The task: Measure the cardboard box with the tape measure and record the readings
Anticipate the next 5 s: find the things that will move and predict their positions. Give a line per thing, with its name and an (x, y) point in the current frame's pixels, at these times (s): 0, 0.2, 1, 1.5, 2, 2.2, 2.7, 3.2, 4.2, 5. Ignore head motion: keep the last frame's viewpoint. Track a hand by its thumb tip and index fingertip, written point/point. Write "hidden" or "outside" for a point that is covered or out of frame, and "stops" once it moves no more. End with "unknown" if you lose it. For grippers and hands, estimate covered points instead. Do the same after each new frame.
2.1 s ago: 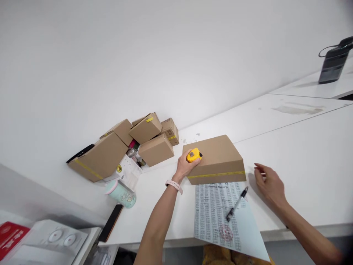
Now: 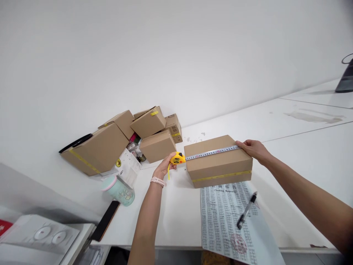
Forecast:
yellow tape measure: hidden hidden (229, 188) (232, 182) (231, 184) (205, 184) (248, 245) (222, 220) (229, 196) (225, 192)
black and clear pen: (247, 210) (247, 210) (247, 210) (247, 210) (247, 210) (247, 210) (247, 210) (246, 209) (294, 194) (275, 177)
pale blue printed sheet: (236, 223) (236, 223) (236, 223) (236, 223) (236, 223) (236, 223) (236, 223) (236, 223) (242, 203) (241, 200)
right hand: (236, 142)/(243, 150) (235, 142)/(243, 150) (223, 129)/(217, 135) (213, 143)/(209, 141) (217, 137)/(214, 133) (249, 133)/(246, 128) (275, 161)/(267, 159) (246, 205)/(247, 206) (280, 179)/(265, 180) (251, 180)/(258, 185)

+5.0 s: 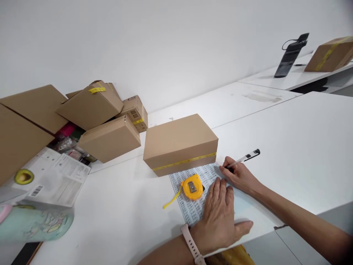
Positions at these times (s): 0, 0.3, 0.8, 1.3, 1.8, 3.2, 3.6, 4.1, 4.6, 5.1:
left hand: (256, 229)/(234, 187) (256, 228)/(233, 186) (256, 228)/(231, 187) (255, 224)/(231, 187) stops

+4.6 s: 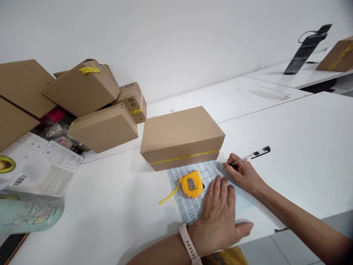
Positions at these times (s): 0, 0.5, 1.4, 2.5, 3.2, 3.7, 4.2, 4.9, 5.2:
yellow tape measure: (192, 184) (192, 184) (192, 184) hidden hidden (179, 229) (190, 167) (190, 183) (135, 195)
black and clear pen: (249, 157) (248, 158) (226, 184) stops
right hand: (223, 164)/(230, 169) (223, 165)/(230, 169) (239, 157)/(228, 147) (209, 110)/(213, 120) (203, 116)/(208, 124) (191, 96)/(199, 105) (172, 106)/(180, 110) (185, 90)/(182, 98) (227, 120)/(216, 121)

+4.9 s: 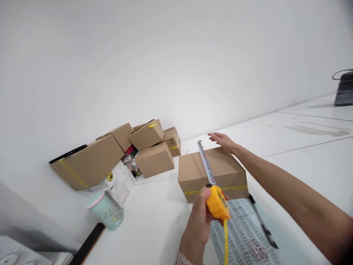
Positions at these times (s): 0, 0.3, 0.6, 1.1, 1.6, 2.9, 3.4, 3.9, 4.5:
yellow tape measure: (218, 203) (178, 209) (175, 190) (228, 241) (232, 250) (238, 254) outside outside outside
cardboard box with yellow tape stripe: (212, 174) (212, 174) (213, 171) (214, 170) (214, 171) (214, 172) (208, 182) (200, 186) (203, 193)
left hand: (208, 189)/(219, 195) (176, 202)/(177, 198) (171, 182)/(176, 181) (222, 232)/(223, 220) (229, 239)/(230, 231) (237, 248)/(234, 234) outside/(230, 261) outside outside
right hand: (211, 136)/(211, 140) (249, 159)/(242, 159) (229, 155)/(230, 149) (224, 148)/(218, 145) (226, 151)/(210, 145) (223, 151)/(210, 148) (219, 156)/(219, 155) (239, 178)/(235, 172) (313, 234)/(297, 229)

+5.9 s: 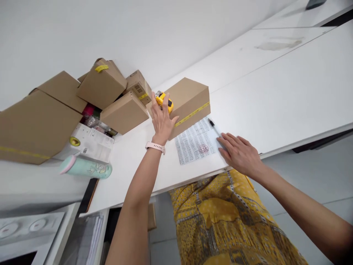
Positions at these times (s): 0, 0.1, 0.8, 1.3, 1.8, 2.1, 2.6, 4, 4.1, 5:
black and clear pen: (216, 130) (216, 130) (240, 124) (243, 120) (226, 111) (231, 108) (228, 109) stops
left hand: (177, 118)/(168, 96) (179, 117)/(169, 95) (172, 101)/(169, 90) (215, 146)/(205, 129) (216, 146)/(211, 132) (216, 146)/(210, 133) unknown
right hand: (221, 149)/(218, 140) (221, 148)/(220, 140) (238, 118)/(233, 114) (242, 108)/(230, 116) (210, 121)/(213, 125) (213, 122)/(219, 125) stops

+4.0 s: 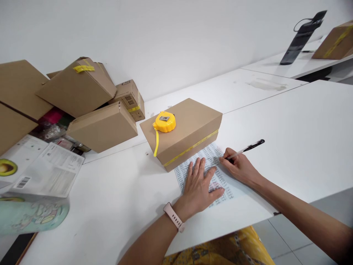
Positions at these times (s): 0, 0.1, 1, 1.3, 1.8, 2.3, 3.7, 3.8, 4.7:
yellow tape measure: (165, 121) (165, 121) (165, 121) (165, 121) (165, 121) (165, 121) (165, 121) (165, 121) (170, 128)
cardboard box with yellow tape stripe: (184, 133) (184, 133) (184, 133) (184, 133) (184, 133) (184, 133) (184, 133) (184, 133) (193, 133)
black and clear pen: (245, 149) (245, 150) (246, 149) (246, 150) (247, 149) (246, 149) (221, 177) stops
right hand: (219, 159)/(227, 163) (220, 159)/(227, 162) (220, 158)/(228, 162) (221, 159)/(228, 162) (221, 159)/(228, 162) (222, 158)/(228, 161) (231, 156)/(219, 150) (230, 154)/(220, 148) (219, 159)/(219, 155)

